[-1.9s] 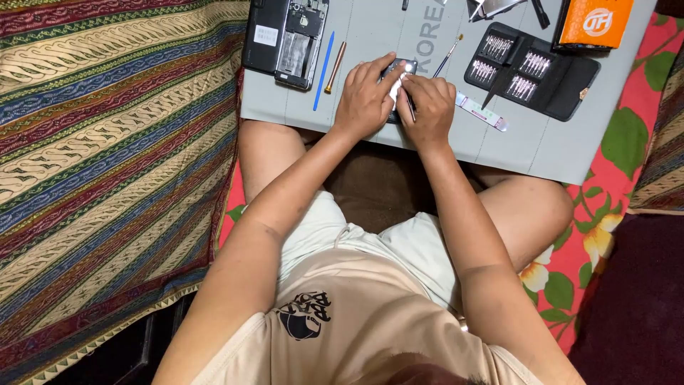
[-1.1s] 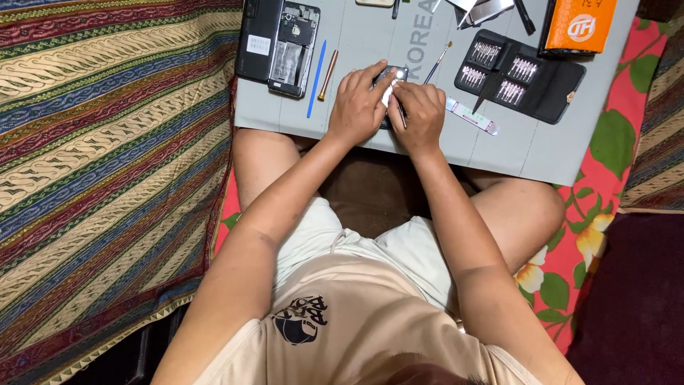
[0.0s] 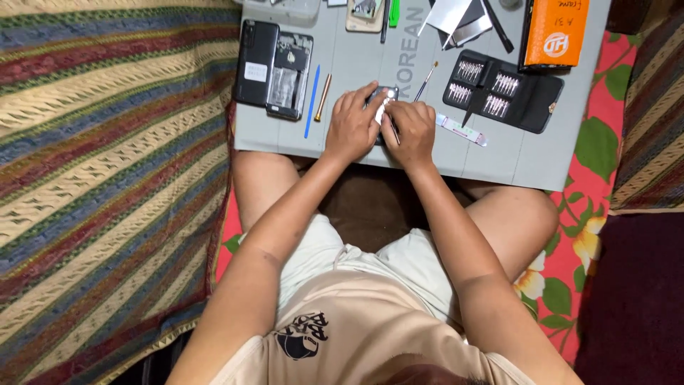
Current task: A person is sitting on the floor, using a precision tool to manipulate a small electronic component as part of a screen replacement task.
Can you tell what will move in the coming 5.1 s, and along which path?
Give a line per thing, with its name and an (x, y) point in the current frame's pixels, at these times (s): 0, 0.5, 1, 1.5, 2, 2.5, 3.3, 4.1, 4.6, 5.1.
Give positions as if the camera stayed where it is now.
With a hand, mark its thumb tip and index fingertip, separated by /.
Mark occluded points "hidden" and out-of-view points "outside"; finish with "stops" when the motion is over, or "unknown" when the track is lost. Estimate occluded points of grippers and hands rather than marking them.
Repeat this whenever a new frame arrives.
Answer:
left hand: (373, 115)/(387, 91) (378, 117)/(392, 93) (382, 117)/(393, 93) (380, 115)/(392, 93) (379, 117)/(392, 95) (378, 117)/(389, 94) (363, 111)/(375, 88) (362, 110)/(373, 86) (363, 110)/(370, 96) (363, 110)/(370, 97)
right hand: (382, 112)/(384, 108) (384, 114)/(387, 108) (386, 112)/(390, 107) (384, 114)/(386, 106) (387, 117)/(389, 113) (386, 118)/(388, 114) (383, 113)/(381, 108) (380, 113)/(377, 119) stops

